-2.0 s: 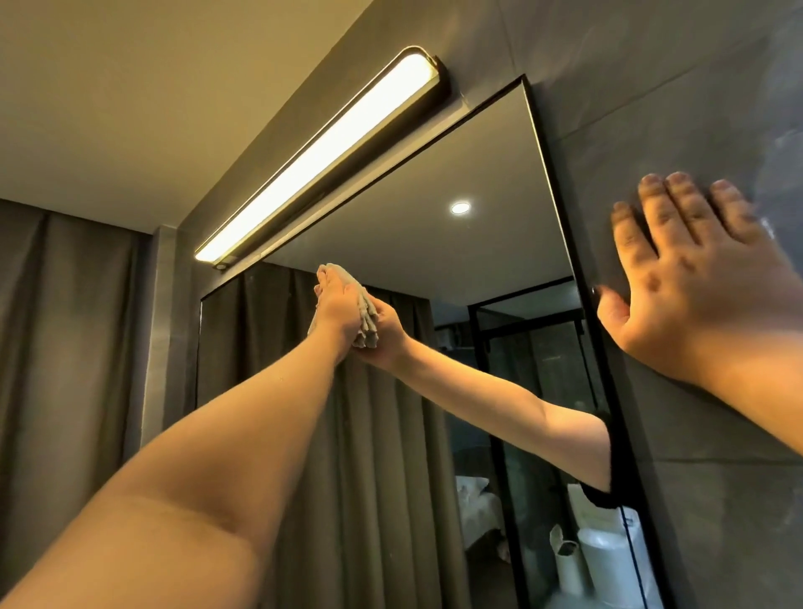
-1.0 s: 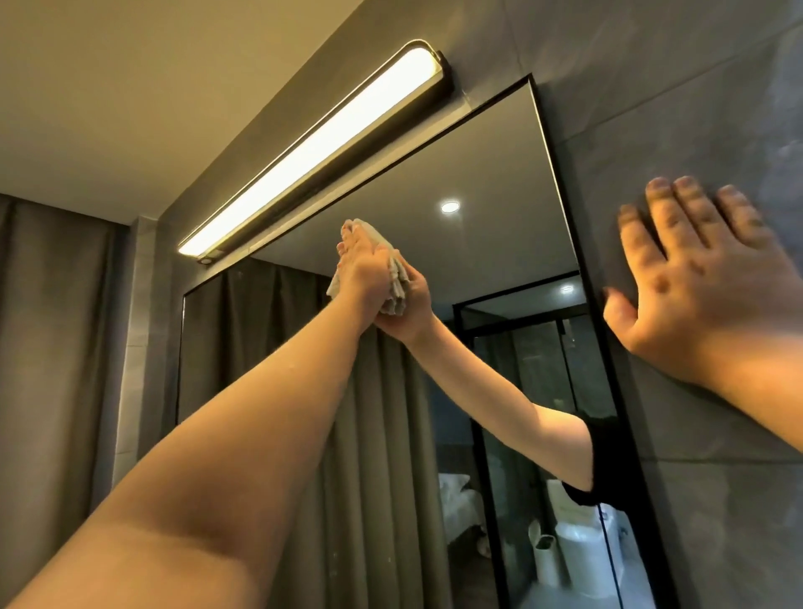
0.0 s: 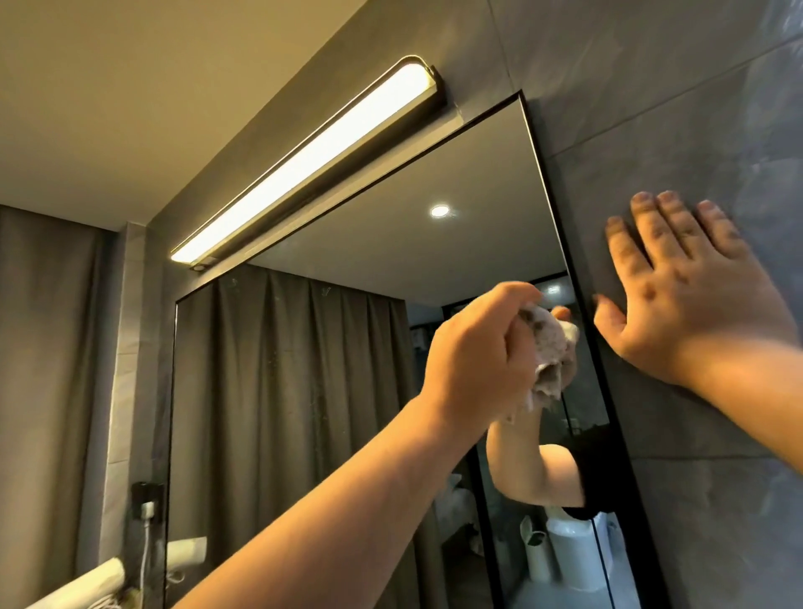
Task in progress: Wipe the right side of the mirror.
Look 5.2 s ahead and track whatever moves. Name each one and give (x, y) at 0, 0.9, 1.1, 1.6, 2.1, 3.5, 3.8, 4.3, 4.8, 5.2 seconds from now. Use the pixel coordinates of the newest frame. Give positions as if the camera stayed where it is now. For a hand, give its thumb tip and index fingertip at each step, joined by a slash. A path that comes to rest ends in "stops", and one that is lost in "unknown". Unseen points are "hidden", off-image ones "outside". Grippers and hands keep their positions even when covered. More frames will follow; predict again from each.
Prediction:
small gray patterned cloth: (540, 349) (380, 284) (322, 323) (310, 298) (410, 322) (553, 341) (525, 274) (601, 428) (487, 202) (508, 245)
left hand: (514, 312)/(535, 291) (374, 277)/(375, 273) (337, 321)/(329, 314) (314, 296)/(307, 291) (413, 339)/(416, 317) (559, 345)/(550, 347) (535, 259)/(528, 260) (592, 446)/(585, 443) (485, 182)/(482, 181) (513, 239)/(506, 236)

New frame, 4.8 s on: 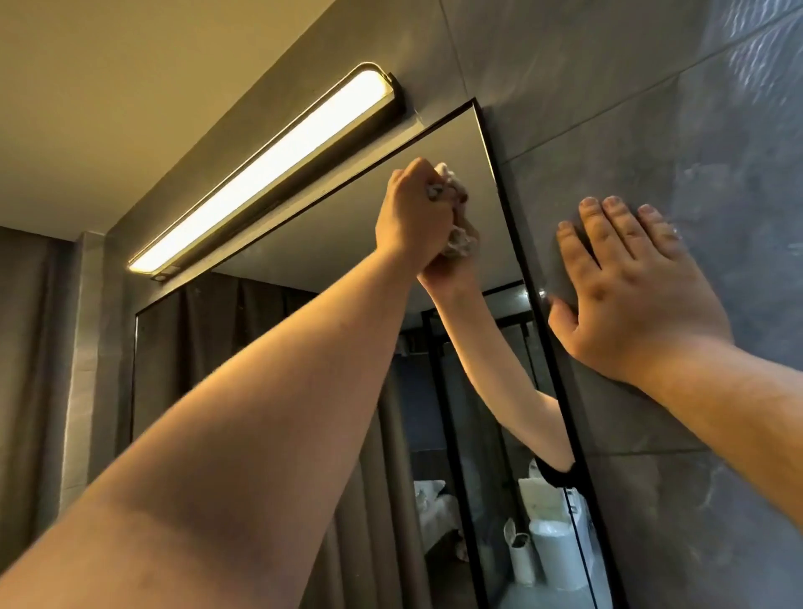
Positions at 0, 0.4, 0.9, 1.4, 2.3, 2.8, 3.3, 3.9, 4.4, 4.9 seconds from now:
small gray patterned cloth: (445, 207) (466, 249) (482, 171) (437, 171) (448, 161) (394, 182) (363, 246) (314, 363) (328, 258) (408, 324)
left hand: (443, 188)/(439, 186) (471, 244)/(463, 241) (490, 161)/(480, 166) (435, 142)/(431, 144) (438, 149)/(444, 141) (387, 171)/(395, 165) (355, 240)/(357, 235) (301, 365)/(308, 346) (326, 263)/(342, 259) (368, 311)/(383, 286)

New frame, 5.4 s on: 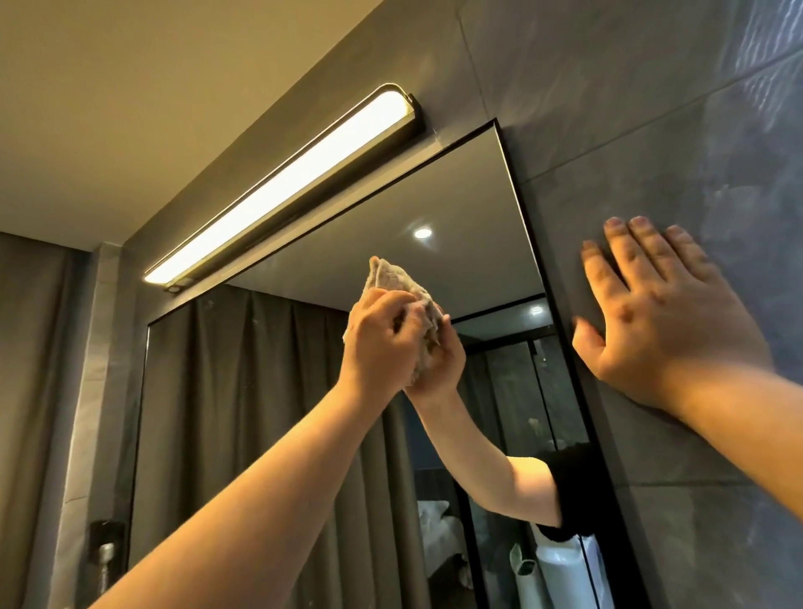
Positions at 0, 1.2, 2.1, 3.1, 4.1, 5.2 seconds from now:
small gray patterned cloth: (399, 301) (457, 230) (494, 247) (540, 440) (305, 546) (307, 446)
left hand: (415, 304)/(420, 300) (475, 226)/(453, 191) (513, 251)/(492, 197) (578, 486)/(549, 400) (297, 536)/(261, 528) (303, 431)/(270, 419)
right hand: (580, 317)/(604, 243) (579, 317)/(602, 245) (577, 314)/(597, 242) (595, 362)/(597, 292) (567, 374)/(577, 299) (566, 374)/(576, 300)

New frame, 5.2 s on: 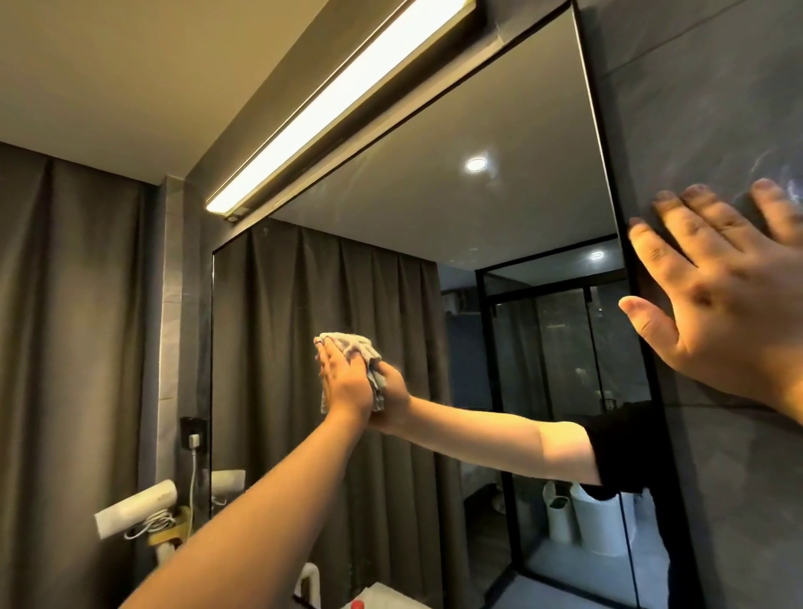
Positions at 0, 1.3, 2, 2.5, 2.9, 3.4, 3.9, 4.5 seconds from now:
small gray patterned cloth: (355, 362) (428, 238) (440, 213) (345, 282) (372, 200) (374, 213) (347, 198) (398, 160)
left hand: (352, 348)/(323, 337) (441, 243)/(420, 206) (450, 211)/(425, 175) (333, 267)/(316, 275) (379, 187)/(379, 199) (370, 202)/(348, 185) (352, 188)/(344, 195) (398, 150)/(411, 150)
right hand: (625, 294)/(648, 214) (629, 295)/(654, 219) (628, 296)/(655, 217) (625, 297)/(646, 219) (389, 213)/(365, 220) (385, 220)/(357, 217) (359, 202)/(336, 198) (400, 161)/(376, 147)

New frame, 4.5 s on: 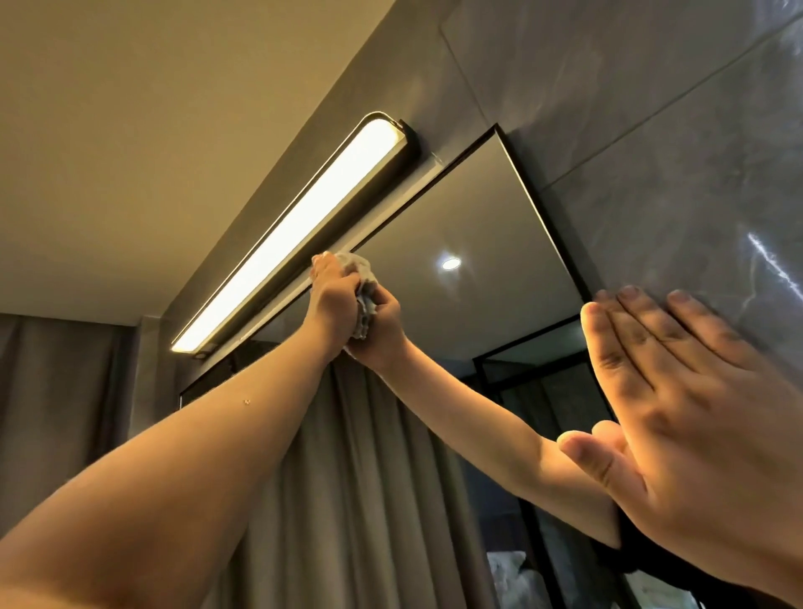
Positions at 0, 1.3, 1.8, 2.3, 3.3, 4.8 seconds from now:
small gray patterned cloth: (355, 286) (409, 250) (537, 259) (486, 295) (321, 438) (274, 427)
left hand: (353, 276)/(367, 274) (438, 226)/(431, 205) (564, 273)/(530, 202) (505, 300)/(467, 244) (317, 426)/(286, 406) (277, 418)/(290, 425)

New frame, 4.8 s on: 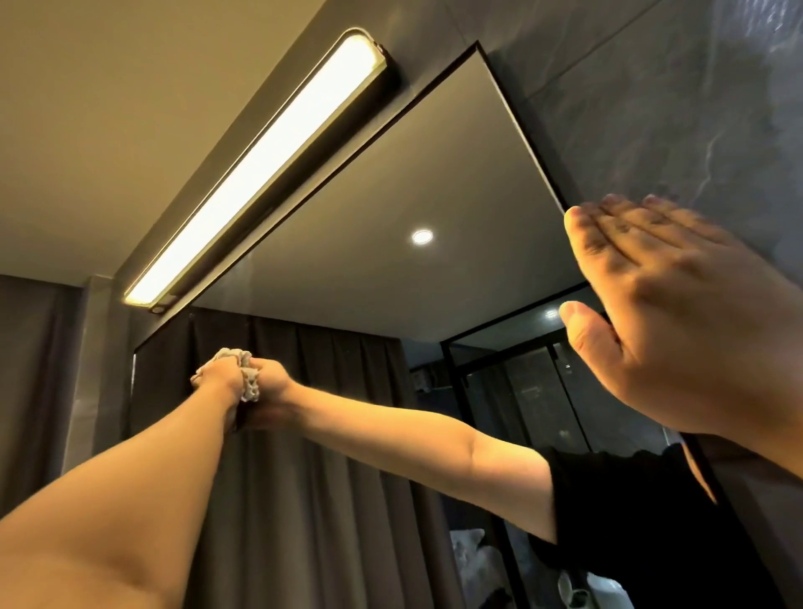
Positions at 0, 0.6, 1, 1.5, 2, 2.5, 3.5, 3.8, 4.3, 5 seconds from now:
small gray patterned cloth: (238, 372) (299, 285) (271, 293) (254, 283) (261, 278) (280, 264) (343, 268) (333, 299) (418, 292) (277, 343)
left hand: (241, 364)/(255, 370) (296, 279)/(281, 249) (270, 283)/(263, 288) (252, 270)/(257, 277) (254, 272)/(268, 277) (281, 250)/(279, 247) (330, 255)/(344, 233) (303, 270)/(308, 271) (411, 288)/(402, 280) (266, 323)/(258, 329)
right hand: (403, 350)/(388, 294) (302, 296)/(280, 284) unknown

